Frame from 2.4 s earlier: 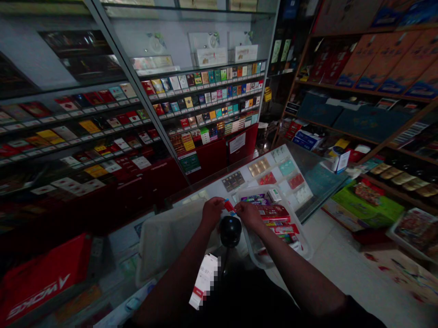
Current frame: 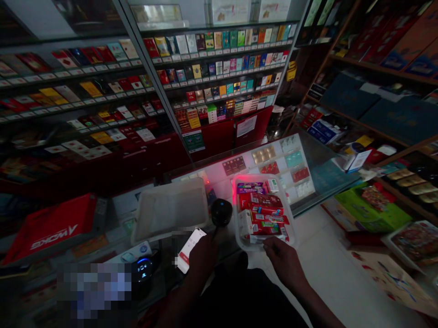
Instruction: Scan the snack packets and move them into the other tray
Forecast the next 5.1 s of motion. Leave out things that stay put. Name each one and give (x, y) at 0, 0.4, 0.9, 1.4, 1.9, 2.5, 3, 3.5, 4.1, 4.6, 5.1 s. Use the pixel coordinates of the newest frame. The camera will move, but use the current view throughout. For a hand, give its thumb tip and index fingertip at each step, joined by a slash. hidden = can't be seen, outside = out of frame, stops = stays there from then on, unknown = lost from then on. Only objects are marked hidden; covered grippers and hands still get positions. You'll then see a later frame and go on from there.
black barcode scanner: (221, 212) (221, 216) (220, 225) (219, 226) (219, 231) stops
small white box: (245, 222) (245, 222) (245, 222) (245, 222) (245, 222) (245, 222) (248, 213) (239, 207) (222, 204) (219, 205) (224, 204)
left hand: (216, 240)/(214, 239) (215, 243)/(214, 241) (213, 253)/(213, 253) (212, 253)/(210, 258) (214, 255)/(213, 258) (210, 250)/(210, 256) (207, 238)/(208, 244) (222, 213)/(224, 206) (217, 207)/(220, 203) (215, 208)/(217, 203) (218, 209)/(221, 206)
right hand: (265, 246)/(265, 249) (256, 256)/(255, 263) (259, 244)/(258, 251) (258, 236)/(257, 241) (259, 234)/(258, 239) (260, 229)/(258, 233) (251, 219)/(251, 217) (246, 211)/(248, 212) (229, 209)/(231, 208) (228, 209)/(229, 208) (231, 211)/(231, 210)

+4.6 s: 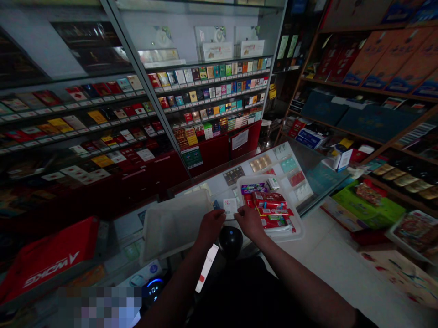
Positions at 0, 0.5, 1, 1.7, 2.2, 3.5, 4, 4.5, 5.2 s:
small white box: (230, 209) (233, 208) (226, 205) (202, 225) hidden (204, 224) stops
red candy stick pack: hidden hidden hidden hidden hidden (270, 212) (263, 209) (245, 213) (231, 212)
left hand: (225, 215)/(225, 210) (228, 215)/(230, 212) (222, 214)/(224, 210) (195, 228)/(196, 227) (222, 215)/(219, 209) unknown
right hand: (237, 215)/(237, 214) (240, 216)/(240, 215) (232, 211)/(233, 212) (205, 222)/(209, 223) (233, 212)/(233, 212) (287, 209)/(285, 209) (281, 208)/(279, 208) (263, 212)/(261, 213) (248, 209)/(246, 209)

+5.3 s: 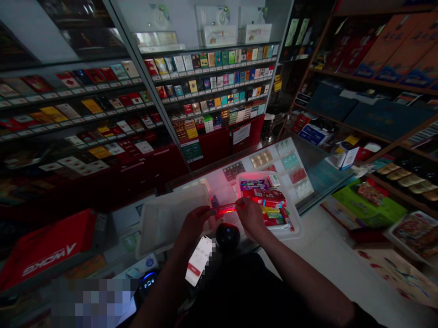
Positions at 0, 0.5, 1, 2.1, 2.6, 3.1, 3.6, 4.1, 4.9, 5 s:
small red and blue candy packet: hidden hidden hidden (269, 210) (264, 204) (246, 204) (230, 209) (217, 208) (224, 214) (219, 214)
red candy stick pack: (224, 210) (191, 218) (187, 211) (185, 218) stops
left hand: (212, 212)/(212, 209) (182, 226)/(181, 226) (195, 218)/(195, 217) (269, 209)/(268, 205) (264, 210)/(265, 206) (249, 198)/(247, 196) (229, 202)/(231, 201) (213, 201)/(214, 200) (212, 205)/(214, 205) (215, 205)/(216, 204)
right hand: (239, 205)/(236, 205) (201, 210)/(195, 204) (220, 206)/(216, 202) (285, 205)/(284, 202) (277, 207)/(274, 202) (258, 212)/(255, 210) (240, 213)/(238, 214) (227, 213)/(223, 213) stops

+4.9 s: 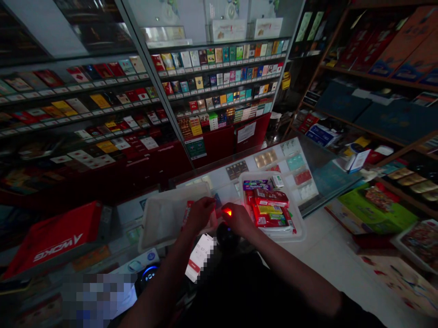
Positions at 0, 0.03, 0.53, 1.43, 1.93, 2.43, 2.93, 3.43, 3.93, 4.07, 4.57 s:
small red and blue candy packet: (226, 212) (220, 212) (194, 216) stops
long thin red snack stick: hidden hidden hidden (270, 204) (255, 205) (244, 210) (242, 211) (220, 208) (198, 225) stops
left hand: (214, 203)/(216, 203) (217, 203)/(218, 203) (246, 202)/(247, 200) (260, 206)/(262, 203) (242, 206)/(245, 204) (229, 210)/(233, 208) (228, 210)/(230, 208) (204, 210)/(207, 208) (177, 216)/(179, 214) (175, 218)/(177, 215) (204, 210)/(204, 207)
right hand: (224, 213)/(222, 213) (226, 213)/(223, 212) (260, 205)/(257, 202) (292, 209)/(290, 206) (280, 208)/(277, 208) (265, 213)/(263, 214) (262, 213)/(260, 213) (236, 207)/(234, 206) (210, 209)/(208, 207) (209, 208)/(207, 207) (227, 208)/(226, 207)

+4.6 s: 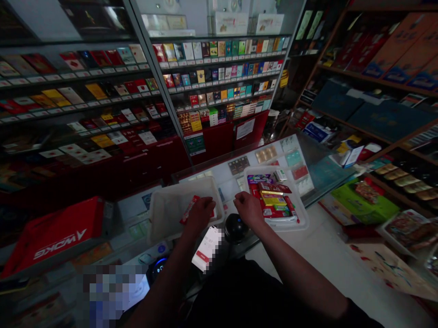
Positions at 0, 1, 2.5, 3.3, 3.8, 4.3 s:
yellow candy packet: (274, 201) (271, 197) (235, 200) (218, 195) (199, 205) (202, 212)
right hand: (237, 200)/(235, 199) (282, 196)/(280, 194) (249, 205)/(245, 200) (231, 202)/(226, 194) (211, 207)/(209, 206) (211, 210)/(212, 211)

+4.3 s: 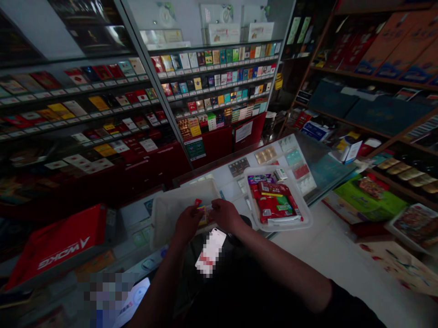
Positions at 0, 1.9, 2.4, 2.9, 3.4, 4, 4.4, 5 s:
yellow candy packet: (204, 215) (191, 217) stops
green gum pack: (284, 207) (289, 205) (288, 198) (267, 200) (254, 205) (246, 207) (227, 206) (219, 209)
right hand: (212, 212)/(213, 213) (290, 209)/(289, 205) (289, 201)/(286, 200) (271, 203)/(267, 200) (260, 211)/(256, 207) (254, 210)/(252, 206) (236, 209)/(234, 204) (225, 211)/(223, 206)

